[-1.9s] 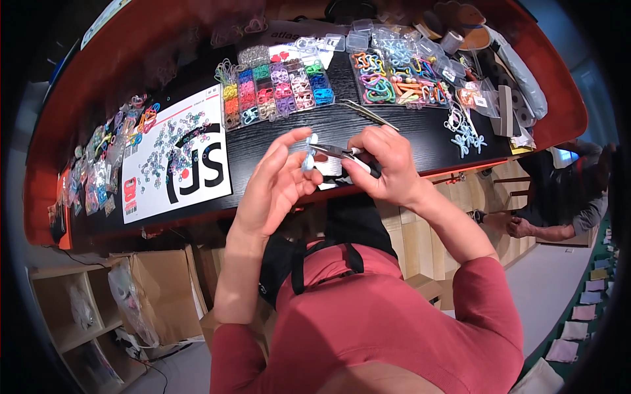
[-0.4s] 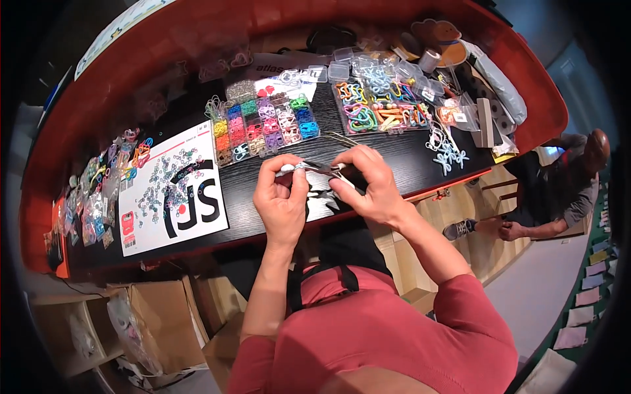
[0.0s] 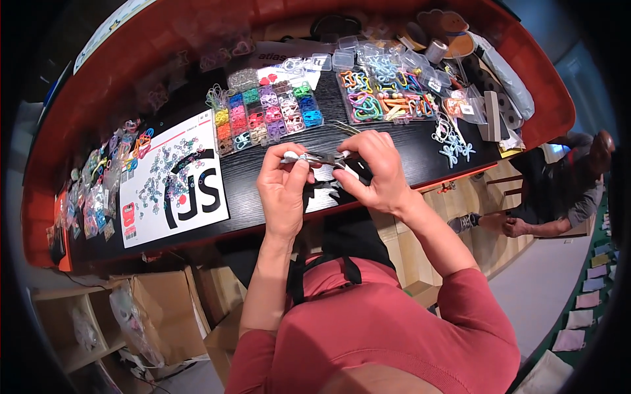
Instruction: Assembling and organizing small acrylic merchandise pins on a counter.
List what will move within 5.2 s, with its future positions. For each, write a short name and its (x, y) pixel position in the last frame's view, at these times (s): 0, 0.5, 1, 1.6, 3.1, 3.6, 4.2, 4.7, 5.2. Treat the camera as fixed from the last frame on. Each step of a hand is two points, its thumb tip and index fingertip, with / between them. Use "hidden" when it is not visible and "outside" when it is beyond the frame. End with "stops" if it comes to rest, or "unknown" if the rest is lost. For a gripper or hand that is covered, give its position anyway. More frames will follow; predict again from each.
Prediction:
black-handled pliers: (336, 160) (337, 163) (340, 158) (340, 164) (307, 153) stops
light blue bow charm: (294, 157) (294, 161) (289, 166) (291, 169) (327, 169) (398, 170) (436, 151) (429, 156) (448, 162)
bunch of light blue bow charms: (456, 151) (456, 151) (456, 151) (456, 151) (456, 151) (456, 151) (456, 151) (452, 152) (468, 142)
left hand: (305, 161)/(301, 150) (307, 163)/(301, 152) (305, 162)/(294, 154) (307, 165)/(295, 156) (326, 168)/(329, 164) (386, 187)/(376, 173) (419, 171)/(422, 155) (429, 166)/(430, 144) (444, 166)/(448, 150)
right hand: (337, 174)/(347, 152) (336, 177)/(345, 157) (339, 172)/(348, 152) (337, 176)/(348, 157) (343, 143)/(338, 146) (409, 152)/(404, 153) (468, 144)/(467, 137) (459, 157)/(467, 155) (461, 140)/(466, 135)

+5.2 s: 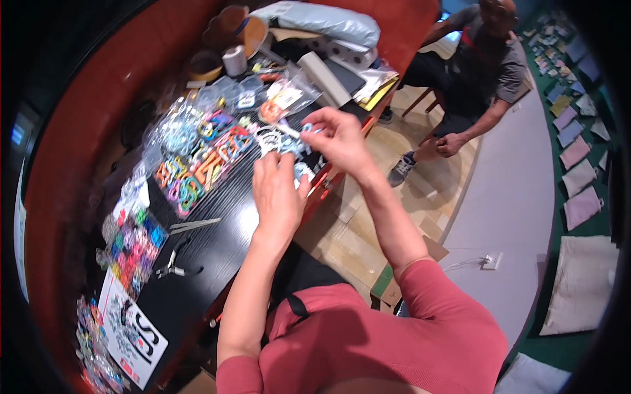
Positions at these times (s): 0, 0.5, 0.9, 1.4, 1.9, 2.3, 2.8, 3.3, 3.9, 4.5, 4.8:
light blue bow charm: (301, 172) (274, 185) (266, 189) (244, 190) hidden hidden hidden hidden hidden hidden hidden
bunch of light blue bow charms: (309, 135) (288, 155) (285, 152) (285, 158) (236, 215) (264, 232) (255, 237) (274, 240) (225, 243) (213, 272) (207, 272)
left hand: (302, 178)/(293, 161) (278, 191)/(267, 177) (269, 195)/(263, 183) (246, 181)/(243, 181) (219, 195)/(239, 181) (243, 204)/(265, 188) (236, 207)/(259, 219) (253, 217)/(268, 205) (205, 226)/(214, 208) (195, 246)/(213, 263) (191, 246)/(199, 219)
right hand: (303, 137)/(306, 126) (284, 161)/(293, 146) (282, 166)/(294, 141) (283, 168)/(294, 151) (247, 229)/(233, 197) (533, 211)/(427, 168) (569, 276)/(478, 263) (434, 161)/(379, 169) (256, 182)/(259, 184) (190, 108)/(205, 96) (194, 117)/(196, 122)

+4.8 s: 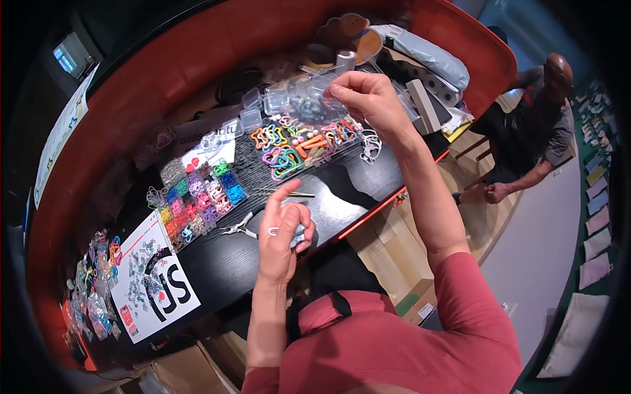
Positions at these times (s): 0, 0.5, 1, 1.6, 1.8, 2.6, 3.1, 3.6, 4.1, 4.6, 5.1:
bunch of light blue bow charms: (295, 235) (298, 203) (325, 211) (386, 204) (344, 204) (338, 214) (334, 223) (326, 225) (315, 219) (300, 216) (296, 219)
clear plastic bag of blue bows: (314, 102) (350, 191) (372, 200) (427, 208) (467, 184) (442, 204) (442, 204) (442, 204) (442, 204) hidden hidden
red desk drawer: (399, 195) (399, 195) (411, 213) (428, 241) (428, 241) (428, 241) (423, 224) (412, 220) (412, 212) (398, 195) (400, 191)
left hand: (294, 204)/(299, 184) (326, 184)/(330, 185) (353, 192)/(354, 196) (411, 194)/(410, 191) (341, 170)/(364, 168) (323, 190)/(353, 180) (322, 198)/(335, 193) (315, 200)/(332, 195) (301, 195)/(318, 191) (284, 192)/(301, 185) (284, 194)/(296, 187)
right hand: (332, 92)/(328, 97) (431, 172)/(427, 172) (427, 204)/(412, 211) (448, 193)/(441, 180) (474, 170)/(468, 165) (461, 223)/(476, 205) (421, 240)/(449, 216) (409, 233)/(417, 210) (402, 234)/(435, 210) (382, 209)/(409, 187) (400, 200)/(420, 180)

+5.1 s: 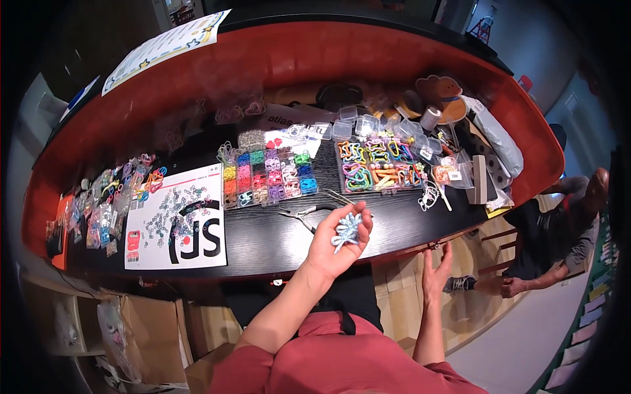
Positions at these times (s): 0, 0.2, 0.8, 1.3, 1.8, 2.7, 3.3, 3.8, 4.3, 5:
bunch of light blue bow charms: (347, 230) (332, 230) (266, 241) (267, 236) (263, 238) (259, 240) (264, 247) (261, 247) (265, 245) (267, 236)
roll of yellowish tape: (408, 105) (408, 105) (408, 105) (408, 105) (408, 105) (408, 105) (408, 105) (410, 105) (407, 79) (225, 119)
left hand: (346, 205)/(358, 204) (335, 204)/(344, 206) (263, 216)/(274, 229) (275, 220)/(282, 232) (273, 221)/(281, 233) (267, 219)/(274, 231) (260, 218)/(268, 231) (260, 219)/(266, 232) (267, 221)/(272, 231) (281, 221)/(285, 229)
right hand: (428, 253)/(449, 242) (458, 253)/(469, 242) (290, 134)/(293, 131) (248, 123)/(255, 124) (227, 105)/(226, 105) (539, 273)/(518, 260) (498, 283)/(465, 245) (416, 113)/(415, 108) (412, 90)/(412, 82) (239, 123)/(237, 120)

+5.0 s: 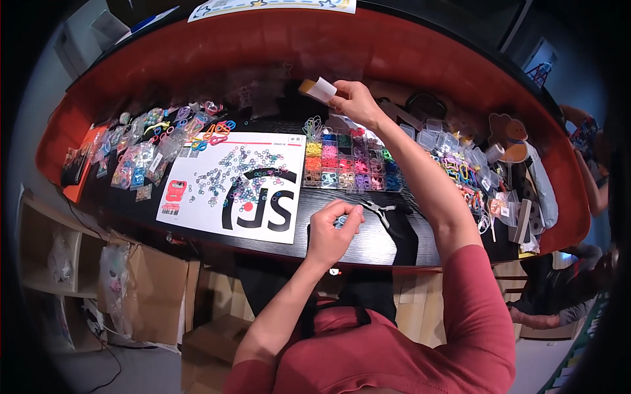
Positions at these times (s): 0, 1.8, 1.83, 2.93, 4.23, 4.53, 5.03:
roll of yellowish tape: (314, 91) (327, 111) stops
left hand: (360, 210)/(359, 220) (299, 55)/(307, 53) (305, 55)/(313, 54) (350, 233)/(356, 230) stops
right hand: (329, 100)/(326, 96) (398, 155)/(390, 147) (394, 160)/(388, 147) (459, 210)/(457, 204) (413, 224)/(421, 218) stops

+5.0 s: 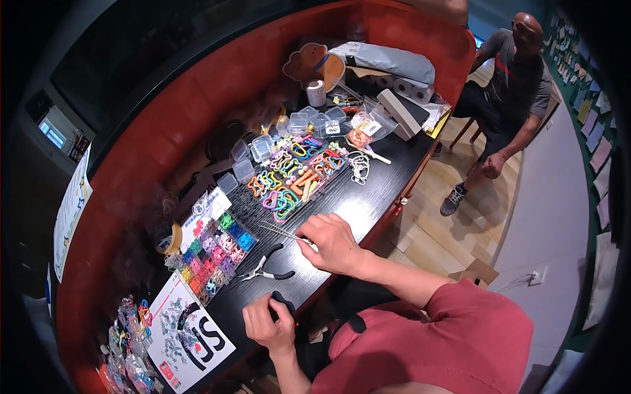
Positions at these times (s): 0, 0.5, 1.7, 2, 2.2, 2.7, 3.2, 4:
right hand: (301, 243)/(304, 237) (299, 238)/(302, 229) (313, 220)/(308, 225) (310, 224)/(305, 227) (310, 223)/(306, 220) (300, 238)/(302, 234) stops

